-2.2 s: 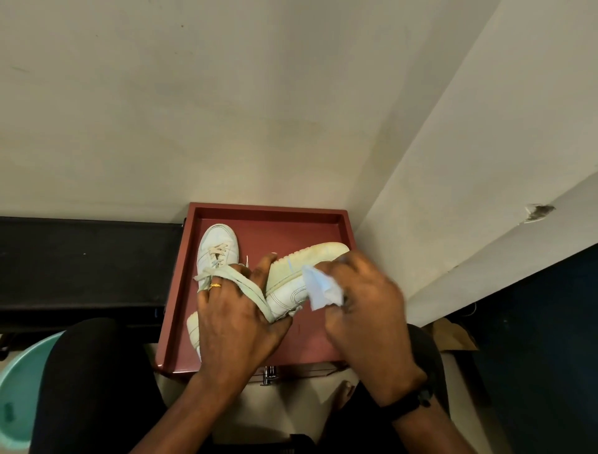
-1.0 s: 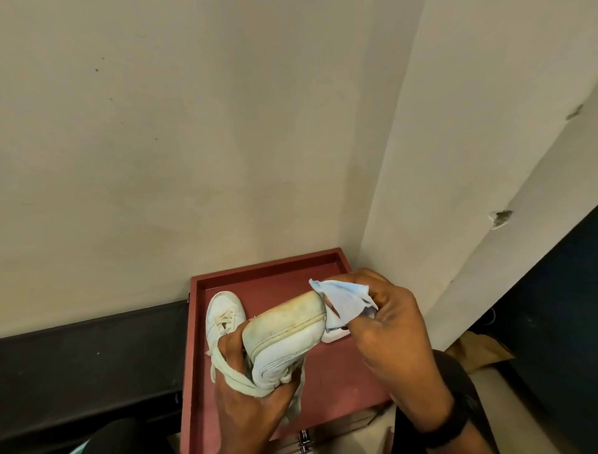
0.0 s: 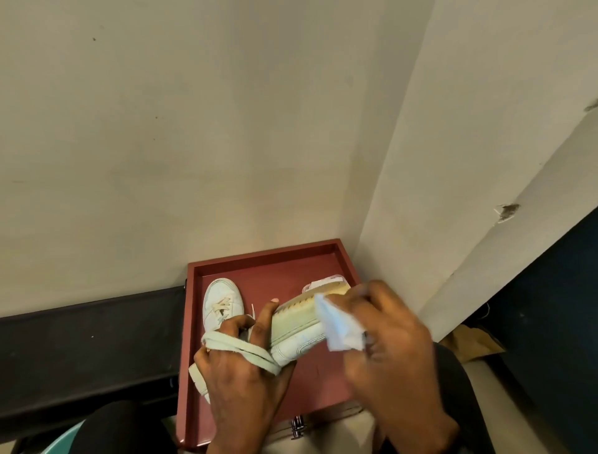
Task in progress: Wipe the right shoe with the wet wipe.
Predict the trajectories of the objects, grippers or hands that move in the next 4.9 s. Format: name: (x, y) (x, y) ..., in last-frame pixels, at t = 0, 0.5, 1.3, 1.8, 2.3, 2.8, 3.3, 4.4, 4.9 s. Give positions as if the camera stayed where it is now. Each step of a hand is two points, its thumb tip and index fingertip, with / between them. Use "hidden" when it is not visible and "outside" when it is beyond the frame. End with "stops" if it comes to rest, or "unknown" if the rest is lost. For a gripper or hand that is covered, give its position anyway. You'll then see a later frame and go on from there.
white sneaker: (278, 339) (271, 346) (268, 349) (272, 349) (270, 349) (270, 348) (269, 339) (302, 346) (301, 355)
blue-white wet wipe: (339, 324) (342, 310) (335, 318) (297, 354) (301, 349) (323, 332) (349, 320) (361, 309) (285, 331)
left hand: (300, 353)/(273, 307) (288, 360)/(271, 308) (286, 361)/(271, 310) (284, 358)/(272, 311) (283, 353)/(267, 313) (286, 359)/(267, 312) (291, 348)/(258, 306) (287, 342)/(263, 298) (296, 349)/(273, 317)
right hand: (346, 332)/(328, 297) (346, 326)/(337, 292) (340, 335)/(327, 305) (314, 359)/(287, 335) (311, 363)/(296, 337) (331, 344)/(316, 319) (328, 320)/(327, 303) (349, 314)/(322, 298) (271, 344)/(261, 334)

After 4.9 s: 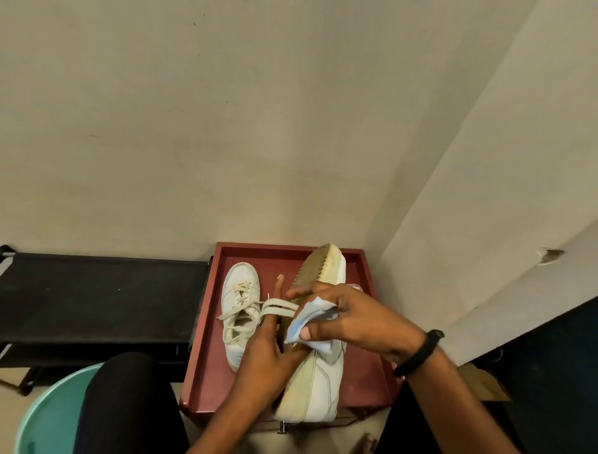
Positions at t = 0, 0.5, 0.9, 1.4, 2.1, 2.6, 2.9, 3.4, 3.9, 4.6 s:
white sneaker: (318, 348) (303, 330) (288, 309) (297, 339) (309, 366) (306, 367) (309, 359) stops
blue-white wet wipe: (311, 321) (406, 268) (465, 290) (390, 314) (324, 339) (309, 356) (329, 330) (354, 303) (369, 303) (368, 321)
left hand: (313, 342)/(297, 307) (298, 322)/(278, 289) (275, 306)/(258, 275) (284, 341)/(279, 310) (312, 365)/(297, 319) (310, 367)/(294, 315) (311, 365)/(292, 313) (308, 368)/(295, 319) (307, 366)/(295, 321) (310, 368)/(295, 325)
right hand: (297, 330)/(288, 319) (404, 277)/(388, 267) (455, 290)/(446, 277) (374, 311)/(368, 305) (327, 335)/(316, 315) (314, 367)/(310, 336) (331, 344)/(325, 312) (350, 309)/(347, 286) (362, 300)/(359, 288) (347, 308)/(350, 303)

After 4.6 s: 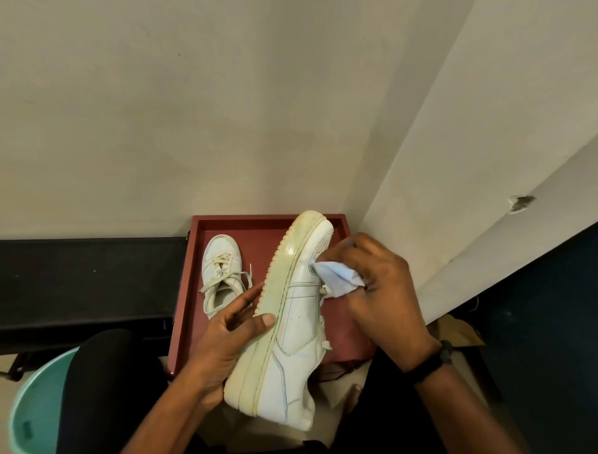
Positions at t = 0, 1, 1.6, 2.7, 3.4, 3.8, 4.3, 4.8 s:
white sneaker: (284, 323) (282, 317) (277, 315) (270, 308) (266, 301) (266, 304) (269, 308) (275, 308)
blue-white wet wipe: (338, 278) (340, 283) (308, 300) (340, 299) (309, 320) (308, 331) (294, 342) (296, 354)
left hand: (282, 328)/(270, 289) (271, 319)/(267, 288) (270, 314)/(256, 276) (258, 308)/(261, 285) (250, 305)/(256, 284) (254, 304)/(248, 281) (260, 309)/(248, 280) (268, 317)/(253, 280)
right hand: (317, 266)/(320, 262) (318, 271)/(316, 275) (298, 301)/(297, 282) (319, 291)/(313, 285) (289, 311)/(293, 304) (290, 329)/(290, 316) (291, 339)/(280, 324) (288, 353)/(284, 342)

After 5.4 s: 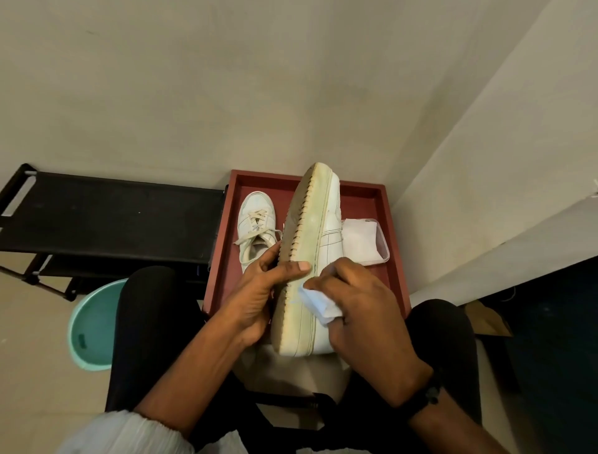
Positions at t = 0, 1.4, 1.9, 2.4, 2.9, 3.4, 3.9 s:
white sneaker: (310, 257) (309, 261) (300, 262) (297, 260) (299, 266) (297, 268) (286, 266)
blue-white wet wipe: (320, 303) (312, 333) (305, 334) (305, 322) (344, 272) (340, 297) (324, 335)
left hand: (307, 269)/(304, 246) (289, 245)/(309, 248) (280, 240)/(300, 246) (274, 238)/(297, 244) (274, 236)/(292, 240) (274, 237)/(290, 240) (262, 233)/(288, 242)
right hand: (314, 300)/(307, 283) (308, 336)/(291, 313) (314, 341)/(291, 319) (301, 326)/(287, 304) (330, 263)/(329, 258) (326, 299)/(321, 286) (322, 332)/(305, 315)

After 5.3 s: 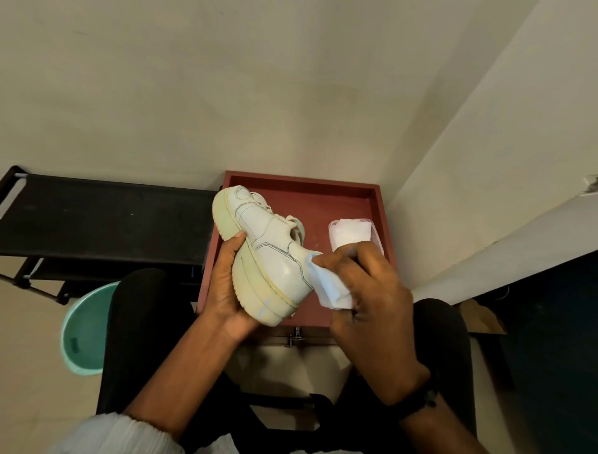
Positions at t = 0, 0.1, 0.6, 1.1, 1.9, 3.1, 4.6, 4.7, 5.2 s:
white sneaker: (266, 255) (266, 253) (262, 248) (260, 249) (264, 249) (283, 252) hidden hidden hidden
blue-white wet wipe: (329, 284) (318, 295) (301, 309) (303, 303) (306, 326) (306, 299) hidden hidden hidden
left hand: (250, 234)/(280, 229) (251, 234)/(281, 228) (248, 231)/(268, 225) (250, 233)/(268, 227) (250, 232)/(272, 225) (262, 245)/(300, 247) unknown
right hand: (331, 279)/(319, 253) (322, 293)/(309, 265) (305, 301)/(292, 278) (304, 299)/(293, 273) (300, 316)/(291, 296) (307, 288)/(295, 263) unknown

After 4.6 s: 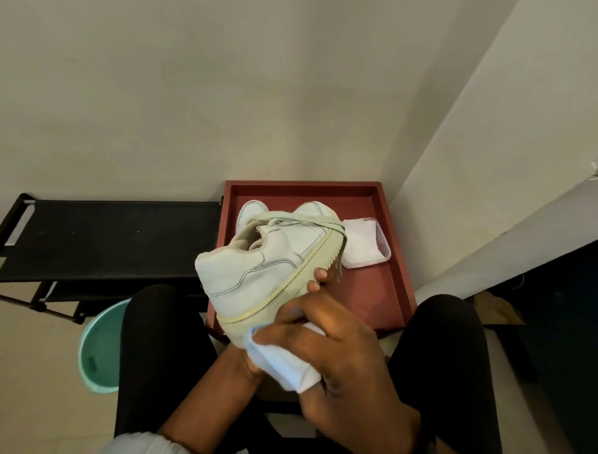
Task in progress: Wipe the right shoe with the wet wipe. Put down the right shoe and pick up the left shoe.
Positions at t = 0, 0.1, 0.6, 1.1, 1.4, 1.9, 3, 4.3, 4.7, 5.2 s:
white sneaker: hidden hidden hidden (314, 256) (328, 241) (315, 221) (316, 205) (316, 205) hidden hidden
white sneaker: (250, 212) (250, 212) (250, 212) (250, 212) (250, 212) (250, 212) (264, 212) (293, 233) (300, 264) (264, 240)
blue-white wet wipe: hidden hidden hidden (366, 274) (367, 256) (342, 233) (332, 262) (360, 247) (274, 191) (311, 234)

